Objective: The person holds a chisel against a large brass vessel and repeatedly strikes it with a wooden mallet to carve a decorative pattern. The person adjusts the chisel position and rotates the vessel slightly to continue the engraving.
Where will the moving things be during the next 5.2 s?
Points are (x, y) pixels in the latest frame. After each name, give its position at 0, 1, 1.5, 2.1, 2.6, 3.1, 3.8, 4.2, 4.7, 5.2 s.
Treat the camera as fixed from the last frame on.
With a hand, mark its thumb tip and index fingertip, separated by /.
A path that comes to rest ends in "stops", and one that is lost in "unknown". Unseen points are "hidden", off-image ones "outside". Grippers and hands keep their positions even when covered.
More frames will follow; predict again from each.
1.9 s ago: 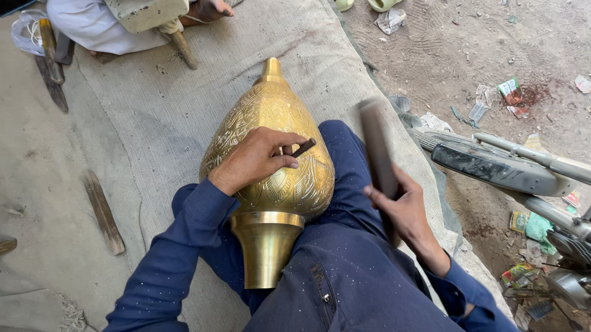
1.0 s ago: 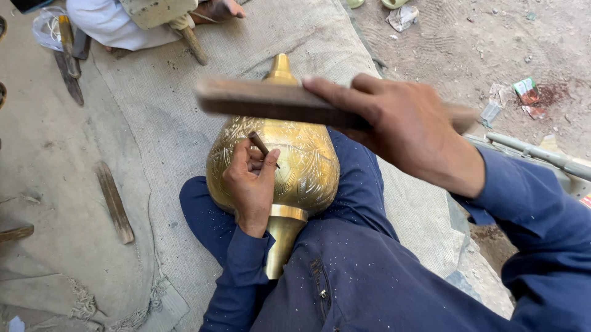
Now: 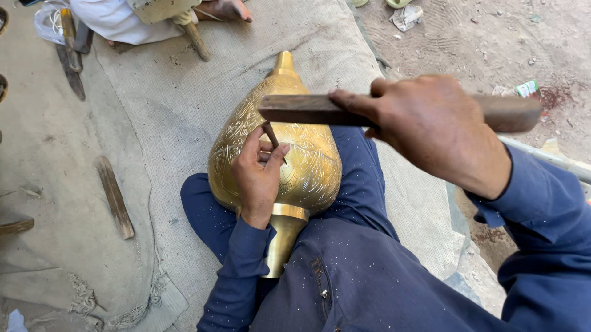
small dark metal chisel: (274, 142) (285, 140) (271, 150) (270, 149) (282, 143) (301, 142) (321, 160) (318, 151) (312, 143) (287, 142)
flat wooden mallet stick: (397, 112) (369, 106) (371, 114) (400, 108) (394, 113) (399, 146) (372, 189) (388, 183) (382, 173) (374, 183)
left hand: (288, 145)/(268, 123) (296, 147)/(284, 120) (284, 152)/(262, 135) (284, 146)/(259, 133) (294, 148)/(277, 125) (308, 154)/(307, 124) (309, 174)/(330, 153) (310, 161)/(328, 140) (309, 158)/(319, 132) (296, 150)/(290, 126)
right hand: (365, 134)/(335, 96) (364, 132)/(351, 77) (351, 132)/(317, 100) (363, 138)/(325, 98) (372, 139)/(345, 97) (381, 174)/(392, 119) (364, 205)/(378, 167) (367, 197)/(395, 165) (368, 192)/(381, 154) (362, 199)/(366, 159)

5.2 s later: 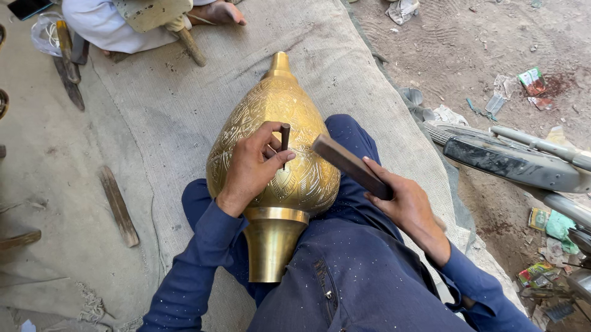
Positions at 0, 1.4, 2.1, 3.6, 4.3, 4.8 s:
small dark metal chisel: (284, 145) (275, 155) (280, 151) (290, 146) (301, 152) (312, 161)
flat wooden mallet stick: (374, 182) (363, 129) (388, 132) (382, 170) (381, 167) (397, 179)
left hand: (293, 153)/(287, 129) (286, 161)/(270, 141) (291, 155)/(274, 135) (297, 156)/(294, 129) (302, 165)/(307, 137) (307, 174)/(320, 149)
right hand: (363, 198)/(365, 158) (350, 152)/(330, 106) (369, 151)/(348, 111) (364, 186)/(381, 143) (369, 191)/(378, 145) (375, 190)/(401, 158)

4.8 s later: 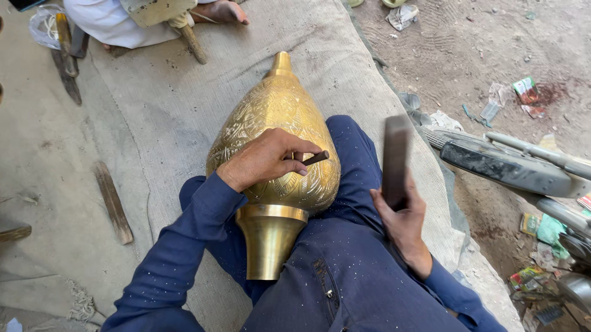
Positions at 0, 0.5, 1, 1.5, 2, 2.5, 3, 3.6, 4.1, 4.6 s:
small dark metal chisel: (312, 160) (309, 152) (305, 148) (279, 148) (269, 150) (298, 153) (279, 154) (266, 162) (277, 155) (281, 153)
flat wooden mallet stick: (395, 180) (371, 188) (378, 168) (377, 122) (380, 129) (387, 159) (389, 147) (325, 125) (366, 149) (376, 131)
left hand: (307, 173)/(320, 148) (305, 166)/(318, 141) (302, 164)/(309, 137) (289, 155)/(278, 133) (281, 154)/(267, 135) (297, 165)/(302, 139) (288, 160)/(278, 138) (278, 163)/(261, 151) (286, 160)/(273, 137) (289, 161)/(279, 135)
right hand: (373, 190)/(400, 159) (361, 201)/(370, 168) (366, 190)/(373, 151) (369, 140)/(357, 101) (361, 144)/(347, 104) (368, 177)/(386, 137) (372, 161)/(352, 125) (330, 152)/(307, 94) (355, 165)/(342, 118) (366, 159)/(352, 107)

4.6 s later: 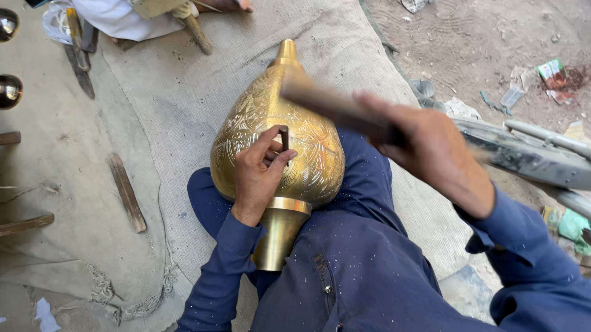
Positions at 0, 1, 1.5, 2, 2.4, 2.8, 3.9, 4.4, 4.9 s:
small dark metal chisel: (285, 145) (313, 150) (314, 134) (315, 134) (305, 127) (298, 127) (268, 133) (277, 128) (286, 126)
flat wooden mallet stick: (380, 122) (382, 174) (380, 167) (392, 157) (381, 140) (388, 129) (339, 78) (388, 91) (393, 101)
left hand: (294, 153)/(283, 127) (308, 165)/(323, 141) (312, 147)/(326, 119) (312, 149)/(324, 121) (308, 141)/(312, 113) (305, 139)/(302, 110) (280, 133)/(256, 118) (290, 134)/(272, 107) (296, 135)/(286, 107)
right hand: (370, 151)/(355, 97) (373, 194)/(387, 157) (361, 188)/(383, 150) (374, 168)/(387, 143) (363, 161)/(378, 117) (374, 149)/(369, 105) (335, 107)/(302, 47) (359, 119)/(328, 73) (366, 125)/(348, 78)

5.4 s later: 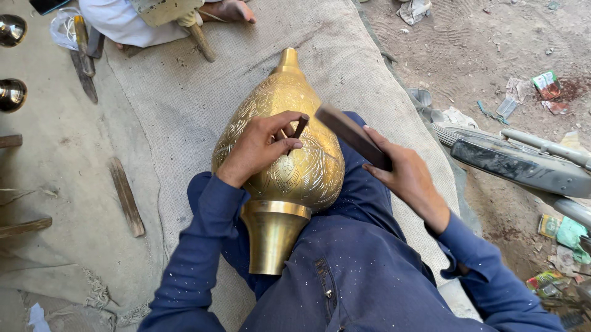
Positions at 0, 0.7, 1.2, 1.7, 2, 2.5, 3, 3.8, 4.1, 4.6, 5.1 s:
small dark metal chisel: (297, 134) (302, 134) (287, 130) (277, 134) (275, 134) (285, 131) (301, 136) (315, 133) (315, 133) (294, 124) (275, 126)
flat wooden mallet stick: (369, 151) (385, 136) (380, 98) (375, 113) (347, 90) (373, 104) (393, 147) (380, 160) (380, 154) (381, 99) (390, 112)
left hand: (300, 145)/(304, 115) (304, 146)/(307, 118) (296, 138)/(289, 112) (288, 139)/(270, 116) (287, 136)/(266, 118) (295, 139)/(282, 114) (307, 147)/(306, 115) (313, 146)/(327, 119) (313, 148)/(326, 121) (301, 135)/(296, 107) (287, 132)/(269, 112)
right hand: (362, 170)/(366, 123) (369, 150)/(378, 119) (362, 127)/(369, 74) (354, 131)/(330, 90) (335, 118)/(320, 48) (354, 127)/(331, 75) (384, 175)/(378, 124) (366, 180)/(379, 143) (364, 176)/(381, 138) (370, 124)/(379, 71) (365, 129)/(345, 84)

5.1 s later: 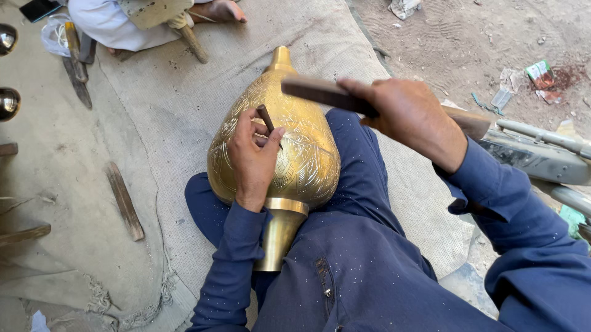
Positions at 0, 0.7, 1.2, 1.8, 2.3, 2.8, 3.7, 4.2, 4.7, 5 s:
small dark metal chisel: (270, 124) (275, 125) (293, 124) (288, 109) (224, 234) (246, 228) (246, 217) (242, 216) (221, 224) (194, 203)
flat wooden mallet stick: (383, 106) (365, 86) (369, 115) (371, 169) (391, 175) (387, 164) (387, 164) (387, 164) (391, 177) (394, 177)
left hand: (282, 130)/(263, 111) (288, 132)/(268, 109) (300, 134)/(293, 105) (296, 120)/(294, 90) (221, 223)/(218, 214) (247, 222)/(245, 210) (249, 209)/(248, 199) (247, 209)/(249, 200) (225, 215)/(223, 207) (205, 193)/(200, 187)
right hand: (359, 124)/(338, 80) (343, 111)/(320, 62) (362, 147)/(359, 91) (359, 192)/(371, 146) (384, 175)/(385, 154) (332, 112)/(328, 104) (340, 99)/(321, 95) (340, 108)/(327, 101) (378, 149)/(388, 134) (393, 195)/(406, 190)

